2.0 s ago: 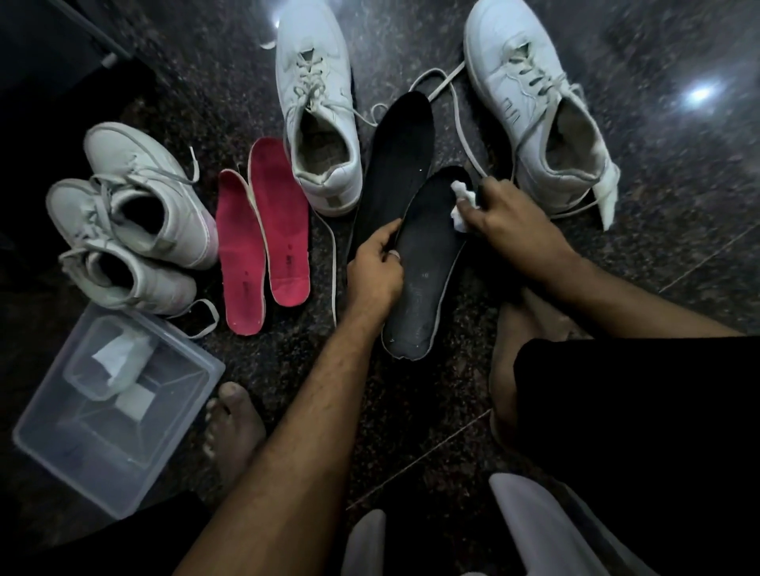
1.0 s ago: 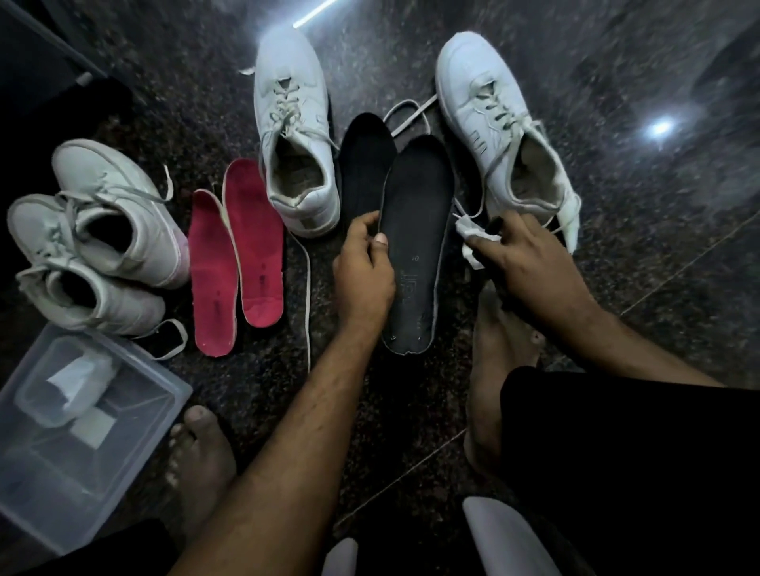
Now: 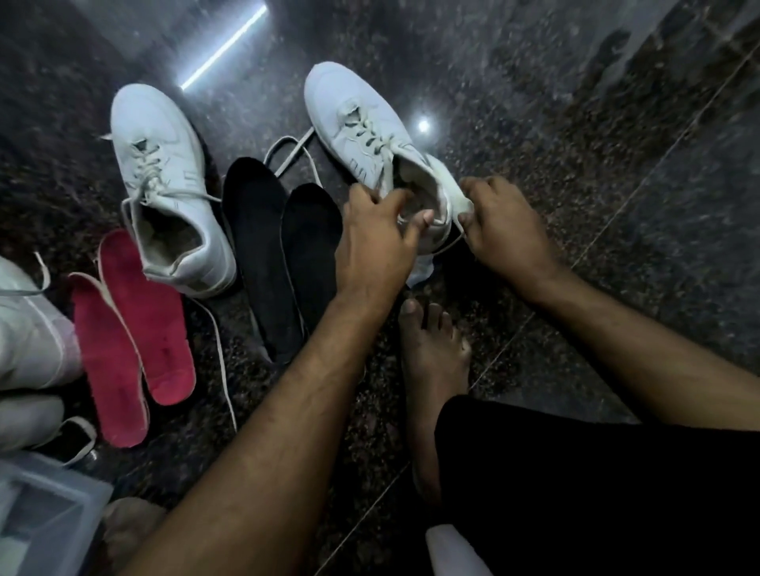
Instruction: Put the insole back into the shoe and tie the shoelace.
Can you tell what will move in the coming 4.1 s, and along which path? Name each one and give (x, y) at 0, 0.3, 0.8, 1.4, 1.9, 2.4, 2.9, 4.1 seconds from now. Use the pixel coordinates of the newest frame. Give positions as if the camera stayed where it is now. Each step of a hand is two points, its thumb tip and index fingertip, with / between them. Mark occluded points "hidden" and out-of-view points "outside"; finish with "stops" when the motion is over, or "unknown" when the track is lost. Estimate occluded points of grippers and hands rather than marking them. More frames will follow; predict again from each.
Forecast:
white low-top sneaker: (374, 152) (376, 152) (364, 189) (365, 187) (360, 183) stops
flat white shoe insert: (451, 192) (448, 188) (458, 188) (477, 187) (421, 226) (410, 224) (399, 222) hidden
left hand: (429, 210)/(411, 198) (430, 210)/(399, 221) (403, 241)/(392, 242) (401, 239)/(400, 229) (391, 240)/(391, 219) (387, 243)/(380, 205) (393, 231)/(378, 200) (378, 225)/(374, 212)
right hand: (463, 215)/(466, 184) (458, 217)/(459, 183) (465, 217)/(472, 176) (468, 194)/(473, 187) (423, 243)/(426, 209) (405, 247)/(407, 231) (409, 230)/(422, 227) (420, 238)/(432, 233)

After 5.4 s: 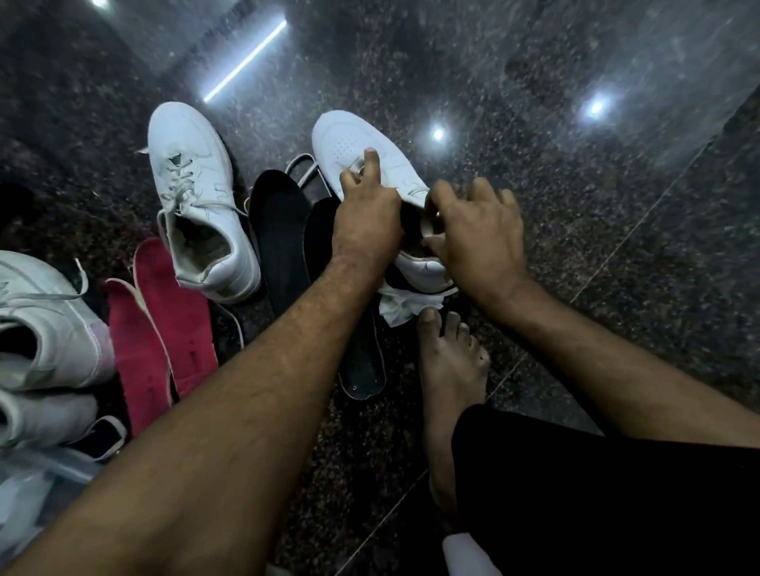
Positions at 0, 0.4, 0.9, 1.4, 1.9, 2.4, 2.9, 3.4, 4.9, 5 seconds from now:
black insole: (359, 338) (359, 338) (359, 338) (359, 338) (359, 338) (359, 338) (359, 338) (359, 338) (348, 326) (346, 328)
white low-top sneaker: (389, 190) (374, 214) (368, 221) (377, 222) (380, 223) (380, 224) (381, 225) (382, 225) (349, 327) (349, 327)
left hand: (382, 211)/(381, 205) (389, 209)/(377, 218) (399, 218)/(389, 230) (396, 221)/(393, 229) (397, 218)/(394, 220) (395, 215)/(393, 215) (395, 218)/(393, 214) (399, 221)/(400, 214) (327, 339)/(298, 311) (314, 337)/(283, 312)
right hand: (429, 241)/(441, 206) (440, 231)/(447, 190) (430, 232)/(436, 186) (454, 220)/(453, 163) (455, 230)/(454, 218) (455, 227)/(449, 215) (448, 240)/(448, 208) (428, 209)/(431, 189) (345, 341)/(372, 301) (342, 332)/(375, 291)

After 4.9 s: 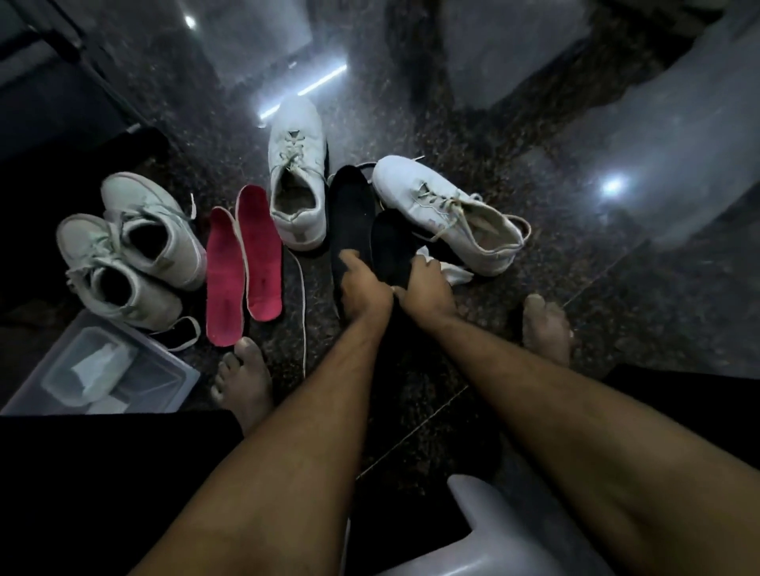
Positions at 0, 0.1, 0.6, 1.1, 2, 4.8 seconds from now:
black insole: (395, 279) (395, 279) (451, 249) (568, 256) (440, 261) (377, 345)
black insole: (350, 232) (350, 232) (350, 232) (350, 232) (350, 232) (568, 244)
white low-top sneaker: (445, 214) (445, 214) (445, 214) (445, 214) (445, 214) (481, 191)
left hand: (379, 283)/(360, 259) (372, 278)/(351, 255) (408, 240)/(393, 232) (492, 247)/(490, 243) (408, 244)/(389, 244) (464, 231)/(470, 221)
right hand: (391, 290)/(417, 265) (391, 282)/(421, 257) (454, 225)/(449, 188) (555, 243)/(528, 214) (439, 247)/(434, 225) (584, 228)/(564, 225)

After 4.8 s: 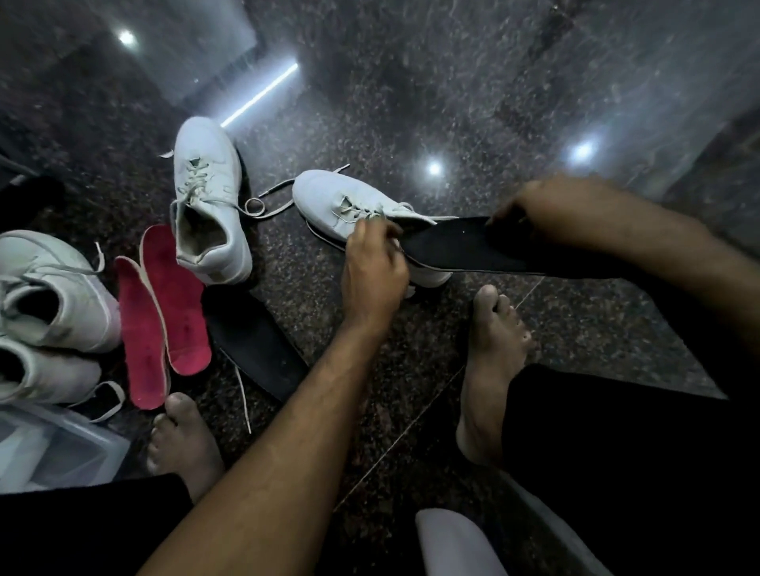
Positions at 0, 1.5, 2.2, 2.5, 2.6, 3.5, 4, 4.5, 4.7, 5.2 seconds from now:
black insole: (505, 247) (511, 239) (393, 240) (475, 257) (477, 256) (421, 248) (416, 240) (412, 234) (397, 246) (400, 230)
left hand: (388, 249)/(394, 237) (374, 229)/(374, 219) (378, 217)/(369, 220) (386, 217)/(372, 220) (388, 217)/(373, 219) (389, 219)/(375, 224) (396, 214)/(388, 209) (398, 209)/(383, 207) (399, 207)/(383, 208) (389, 206)/(377, 208)
right hand: (506, 236)/(488, 234) (428, 267)/(420, 261) (397, 257)/(398, 252) (408, 246)/(406, 247) (403, 247)/(398, 245) (447, 290)/(418, 257) (426, 270)/(405, 246) (398, 265)/(393, 261) (391, 254)/(398, 253) (379, 255)/(388, 251)

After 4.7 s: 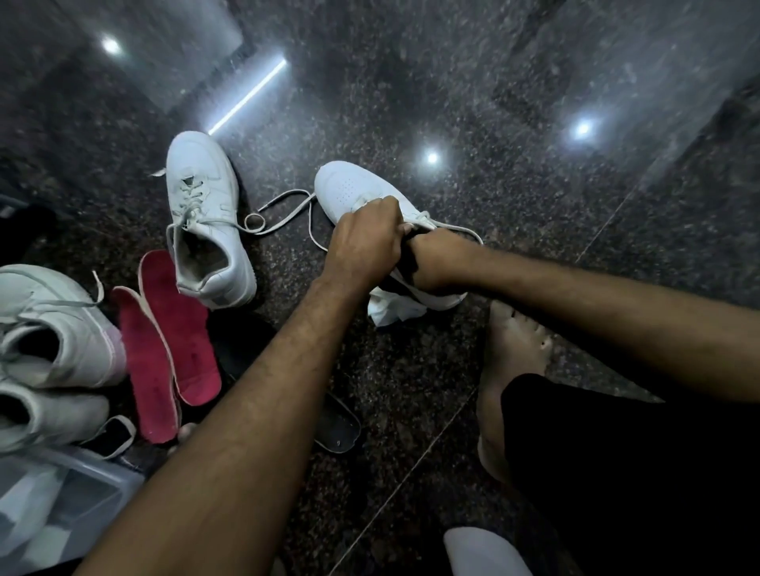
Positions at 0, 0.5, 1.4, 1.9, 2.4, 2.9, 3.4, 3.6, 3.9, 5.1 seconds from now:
black insole: (407, 255) (410, 239) (422, 254) (411, 249) (417, 271) (406, 265) (408, 260) (409, 257) (408, 264) (389, 263)
white low-top sneaker: (385, 226) (382, 224) (391, 226) (389, 228) (401, 238) (383, 250) (379, 249) (381, 247) (383, 243) (366, 248)
left hand: (407, 216)/(390, 217) (398, 216)/(385, 219) (409, 221)/(396, 219) (403, 215)/(391, 220) (413, 222)/(399, 225) (395, 240)/(383, 245) (383, 234)/(373, 240) (388, 237)/(375, 242) (392, 238)/(378, 244) (374, 243)/(370, 248)
right hand: (402, 265)/(409, 263) (390, 269)/(398, 261) (442, 296)/(414, 291) (425, 283)/(425, 284) (420, 290)/(418, 288) (397, 271)/(394, 255) (417, 273)/(418, 268) (417, 271)/(419, 267) (419, 263)/(420, 265) (391, 263)/(387, 258)

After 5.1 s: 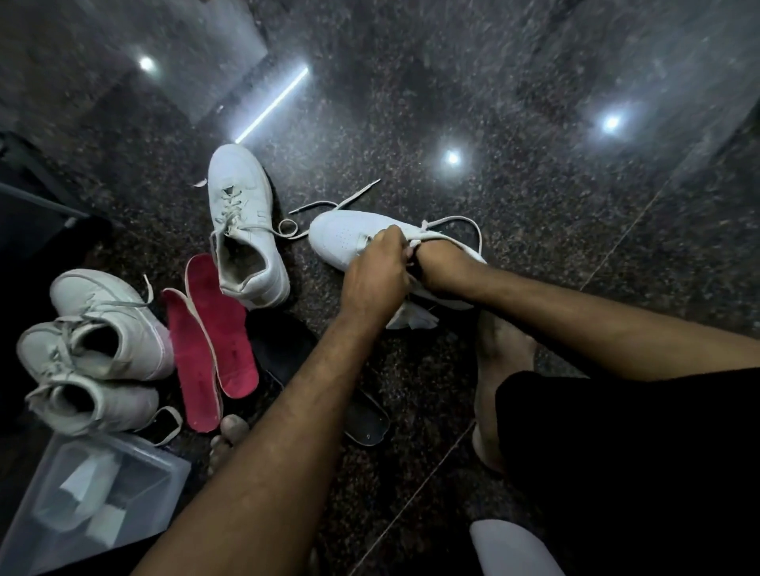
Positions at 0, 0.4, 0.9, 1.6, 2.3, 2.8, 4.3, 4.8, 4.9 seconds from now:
white low-top sneaker: (394, 249) (392, 247) (391, 249) (390, 245) (392, 234) (390, 236) stops
right hand: (418, 264)/(414, 259) (438, 255)/(437, 259) (428, 256)/(428, 252) (435, 269)/(439, 267) (441, 270)/(442, 264) (440, 275)/(444, 268) (435, 259)/(435, 261) (440, 258)/(440, 254) (432, 258)/(437, 257)

